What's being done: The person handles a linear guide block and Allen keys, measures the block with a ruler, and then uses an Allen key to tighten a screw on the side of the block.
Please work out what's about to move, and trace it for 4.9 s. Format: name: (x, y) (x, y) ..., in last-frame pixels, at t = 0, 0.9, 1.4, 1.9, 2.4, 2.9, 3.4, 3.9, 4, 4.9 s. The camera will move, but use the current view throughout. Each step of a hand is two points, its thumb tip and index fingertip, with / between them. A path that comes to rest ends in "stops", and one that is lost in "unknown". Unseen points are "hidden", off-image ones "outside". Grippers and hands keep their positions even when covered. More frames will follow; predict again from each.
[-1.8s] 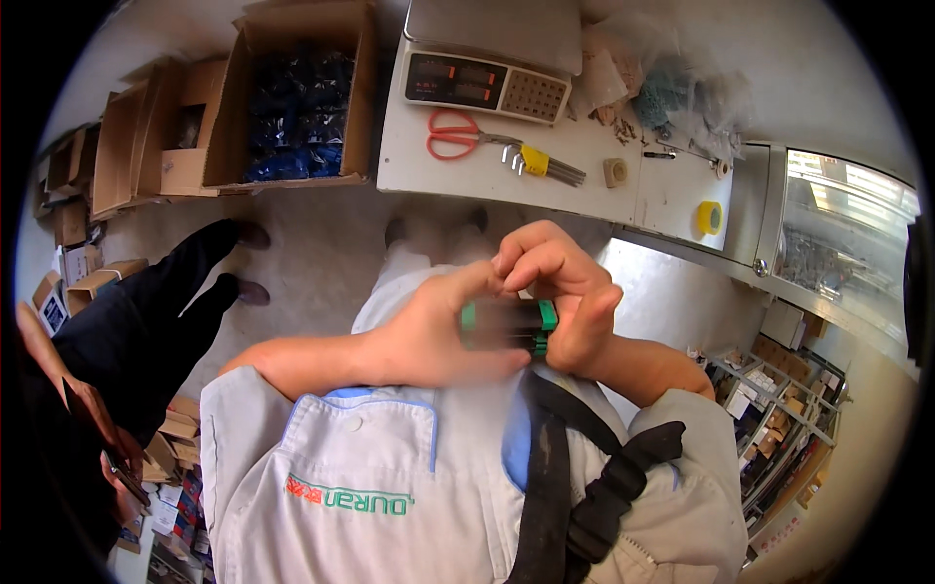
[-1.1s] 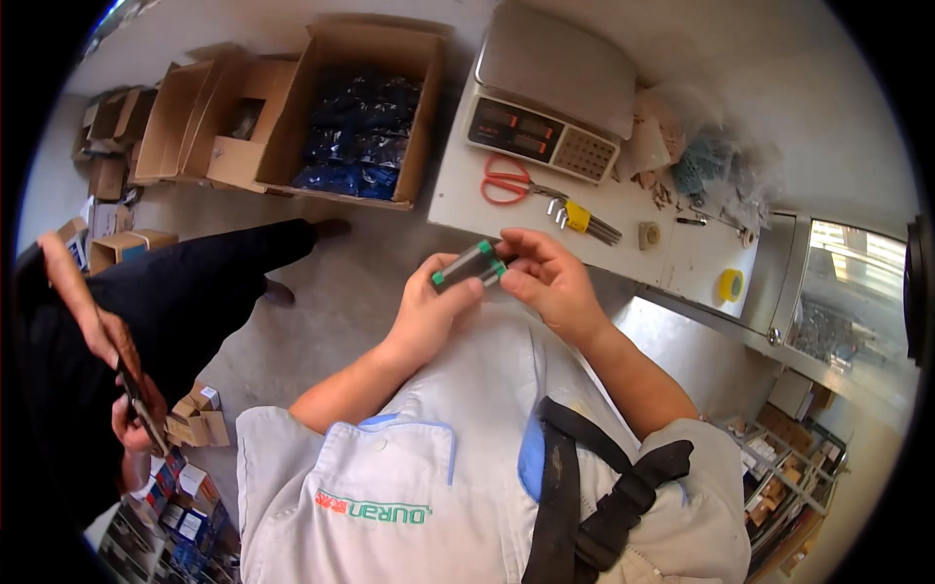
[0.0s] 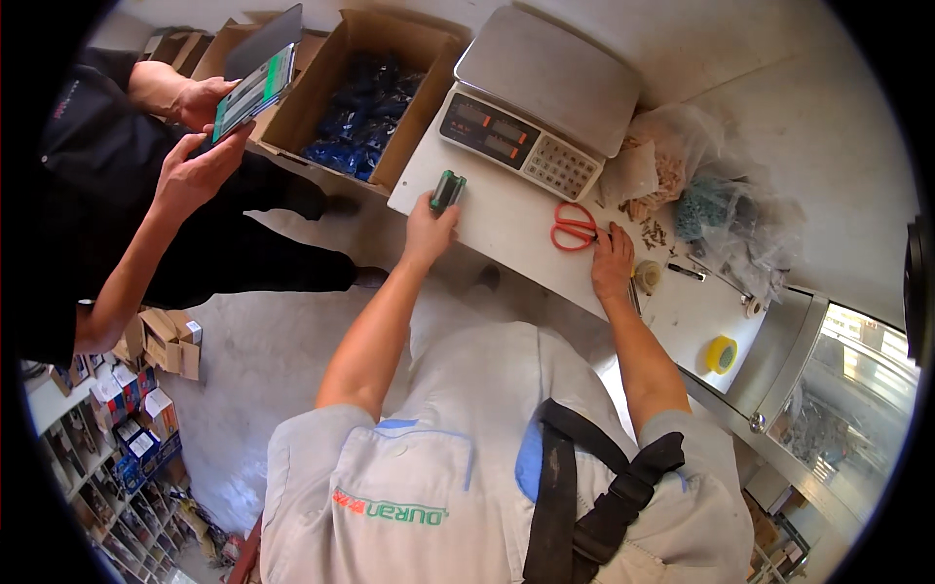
left hand: (460, 207)/(443, 189) (433, 313)/(415, 300) (406, 406)/(392, 398) (453, 389)/(445, 387) (460, 398)/(444, 395) (442, 384)/(425, 379) (440, 382)/(422, 376) (438, 380)/(421, 373) (438, 380)/(421, 374) (437, 370)/(422, 364)
right hand: (599, 246)/(600, 228) (584, 317)/(601, 294) (564, 342)/(576, 316) (608, 351)/(619, 324) (620, 352)/(635, 324) stops

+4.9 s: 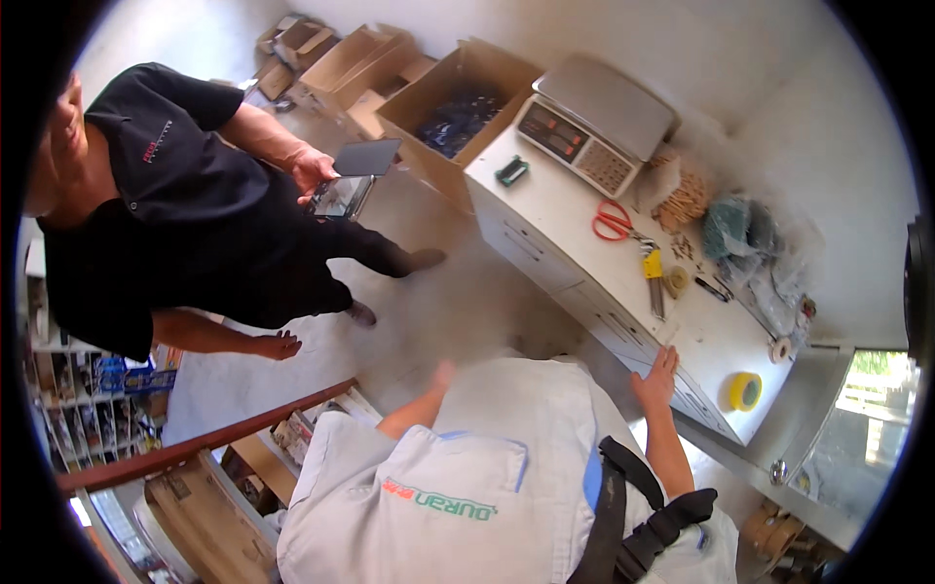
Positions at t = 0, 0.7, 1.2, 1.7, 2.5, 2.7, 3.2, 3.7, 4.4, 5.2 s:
green and steel linear guide block: (511, 171) (511, 171) (511, 171) (511, 171) (520, 171) (555, 204) (707, 391) (706, 507) (753, 517) (844, 415)
Allen key set in yellow holder: (652, 266) (652, 266) (652, 266) (650, 271) (679, 279) (678, 317) (697, 482) (678, 570) (720, 577) (826, 464)
left hand: (462, 367)/(449, 360) (467, 368)/(455, 361) (474, 356)/(460, 349) (500, 309)/(489, 304) (520, 186)/(508, 173) (554, 210)/(551, 204) (701, 352)/(703, 374) (703, 487)/(695, 500) (748, 505)/(743, 511) (838, 397)/(837, 400)
right hand: (637, 375)/(665, 347) (639, 372)/(667, 347) (643, 327)/(660, 311) (638, 305)/(648, 296) (661, 305)/(662, 289) (657, 347)/(655, 330) (681, 473)/(669, 469) (666, 564)/(649, 556) (709, 573)/(699, 570) (811, 458)/(807, 461)

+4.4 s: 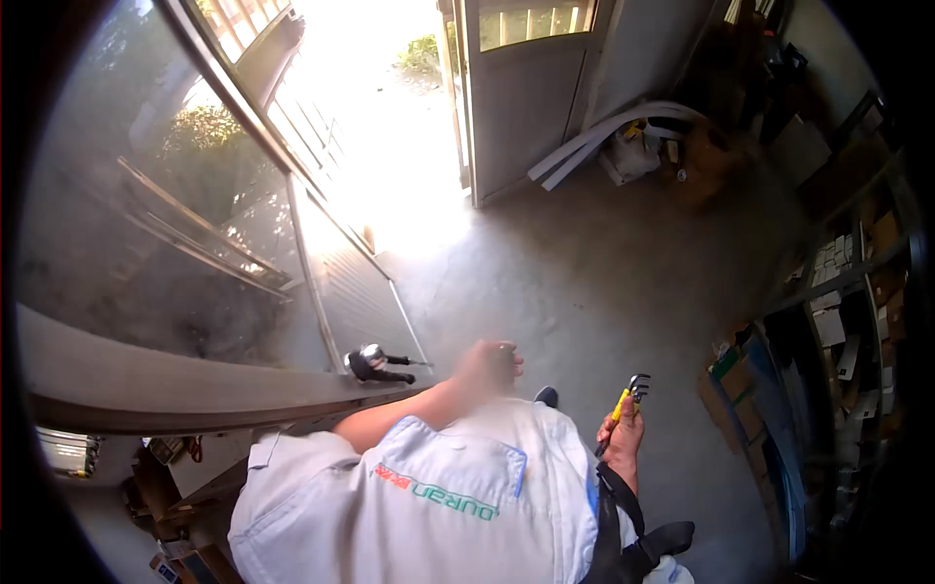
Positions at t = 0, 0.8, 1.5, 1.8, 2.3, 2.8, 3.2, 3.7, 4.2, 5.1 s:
green and steel linear guide block: (505, 355) (408, 148) (371, 61) (392, 36) hidden hidden hidden hidden hidden hidden
Allen key set in yellow holder: (624, 407) (508, 152) (415, 65) (425, 47) (412, 16) (368, 19) (329, 16) (310, 16) (287, 16) (260, 19)
left hand: (502, 345)/(515, 350) (395, 153)/(408, 150) (363, 65)/(375, 66) (392, 33)/(399, 36) (331, 117)/(334, 118) (314, 84)/(317, 87) (297, 84)/(299, 86) (280, 73)/(282, 74) (279, 68)/(278, 70) (244, 56)/(245, 56)
right hand: (632, 397)/(620, 409) (507, 180)/(514, 185) (416, 92)/(414, 91) (427, 70)/(427, 68) (416, 34)/(420, 34) (372, 32)/(375, 33) (331, 25)/(335, 26) (314, 23)/(316, 24) (289, 21)/(292, 22) (262, 24)/(264, 24)

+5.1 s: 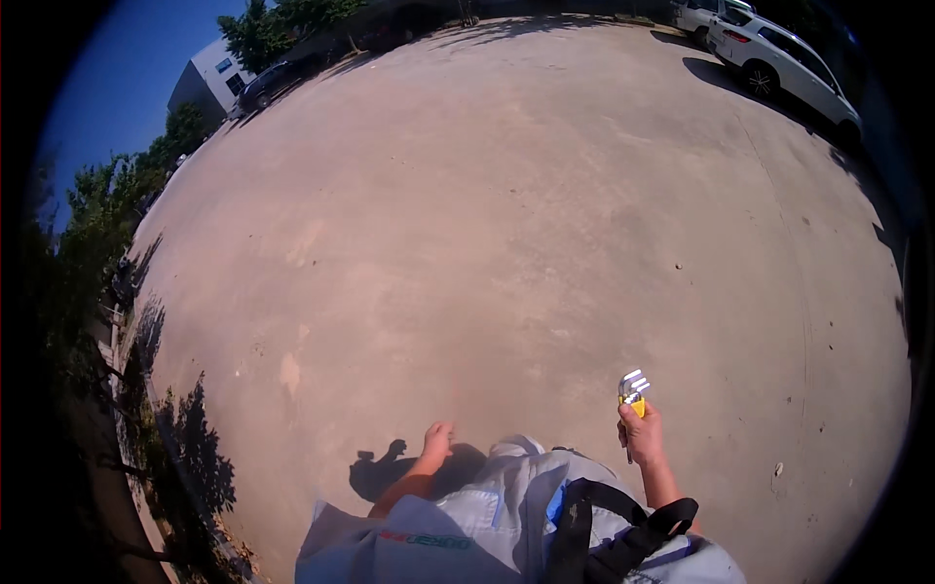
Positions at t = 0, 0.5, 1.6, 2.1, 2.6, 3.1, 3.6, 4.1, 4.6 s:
green and steel linear guide block: hidden hidden (479, 121) (510, 43) (528, 33) (533, 29) (535, 16) (536, 16) (535, 9)
Allen key set in yellow holder: (633, 406) (605, 197) (559, 64) (551, 48) (562, 52) (562, 39) (562, 32) (557, 25) (559, 23)
left hand: (449, 425)/(453, 426) (441, 301)/(446, 306) (480, 115)/(481, 120) (503, 39)/(513, 41) (525, 30)/(532, 33) (529, 27)/(535, 27) (533, 14)/(538, 15) (537, 18)/(536, 15) (536, 9)/(536, 8)
right hand: (620, 406)/(625, 413) (596, 195)/(600, 204) (555, 62)/(557, 67) (548, 47)/(550, 51) (559, 50)/(560, 54) (560, 38)/(562, 41) (560, 31)/(562, 33) (555, 25)/(557, 27) (557, 23)/(558, 25)

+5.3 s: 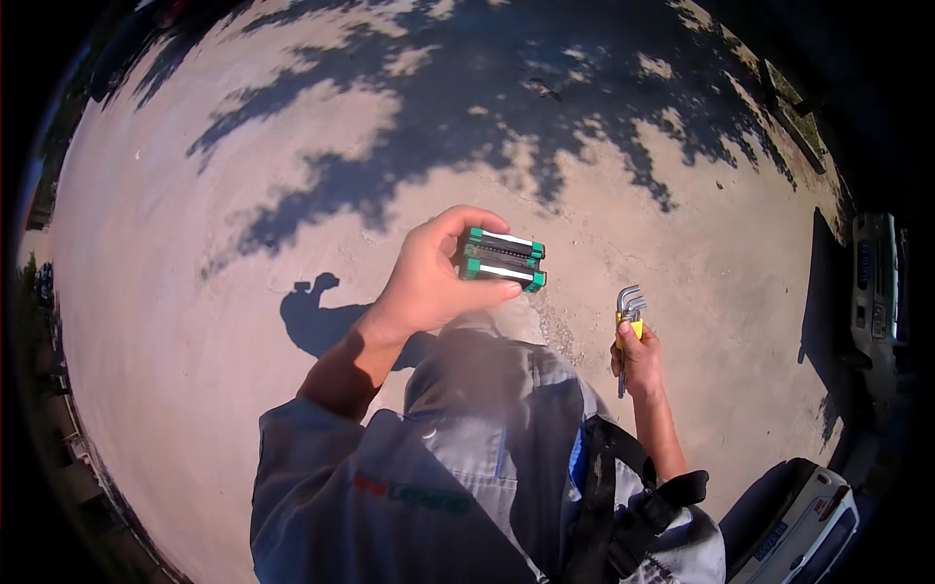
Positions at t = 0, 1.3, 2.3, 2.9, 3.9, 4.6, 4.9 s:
green and steel linear guide block: (503, 260) outside outside outside hidden hidden hidden
Allen key set in yellow holder: (630, 327) outside outside outside hidden hidden hidden
left hand: (512, 295)/(505, 231) outside outside unknown
right hand: (622, 320)/(620, 333) outside outside outside unknown

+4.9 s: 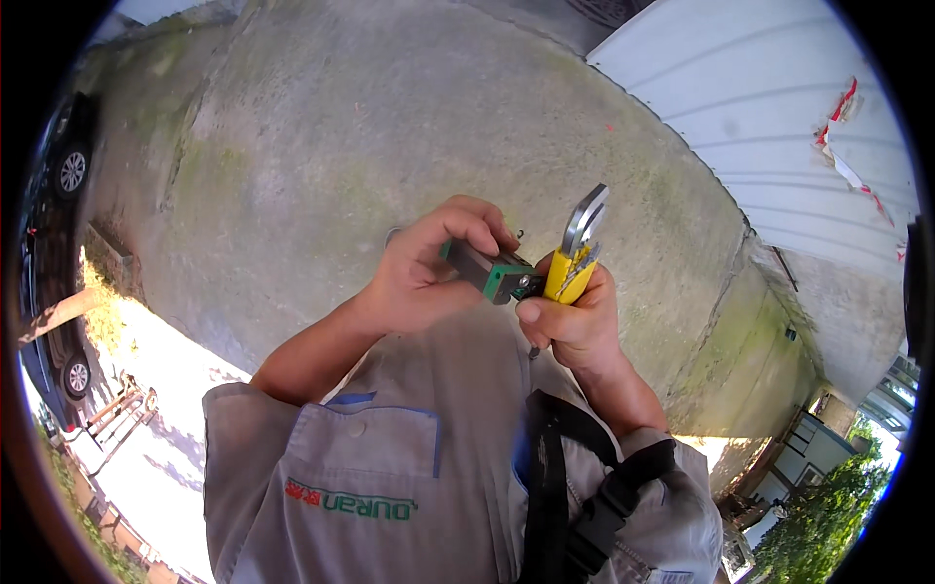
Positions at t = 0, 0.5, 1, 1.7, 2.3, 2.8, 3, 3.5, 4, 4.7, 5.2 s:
green and steel linear guide block: (489, 270) (533, 292) (535, 298) (561, 298) (594, 327) (598, 366) (579, 373) (534, 390) (514, 401) (512, 419) (514, 457)
Allen key set in yellow holder: (570, 274) (604, 302) (606, 299) (630, 298) (648, 315) (653, 344) (646, 358) (626, 386) (617, 401) (618, 402) (592, 415)
left hand: (485, 291)/(487, 250) (528, 309)/(527, 276) (530, 330)/(533, 278) (561, 326)/(557, 262) (590, 358)/(595, 287) (586, 392)/(600, 334) (573, 402)/(577, 326) (527, 422)/(528, 348) (509, 430)/(500, 355) (509, 452)/(510, 373) (492, 475)/(527, 432)
right hand: (519, 307)/(533, 272) (554, 329)/(571, 293) (563, 332)/(571, 299) (589, 329)/(595, 303) (609, 346)/(612, 316) (603, 367)/(617, 346) (596, 383)/(611, 353) (573, 413)/(589, 394) (563, 427)/(577, 410) (570, 430)/(574, 395) (550, 453)/(557, 414)

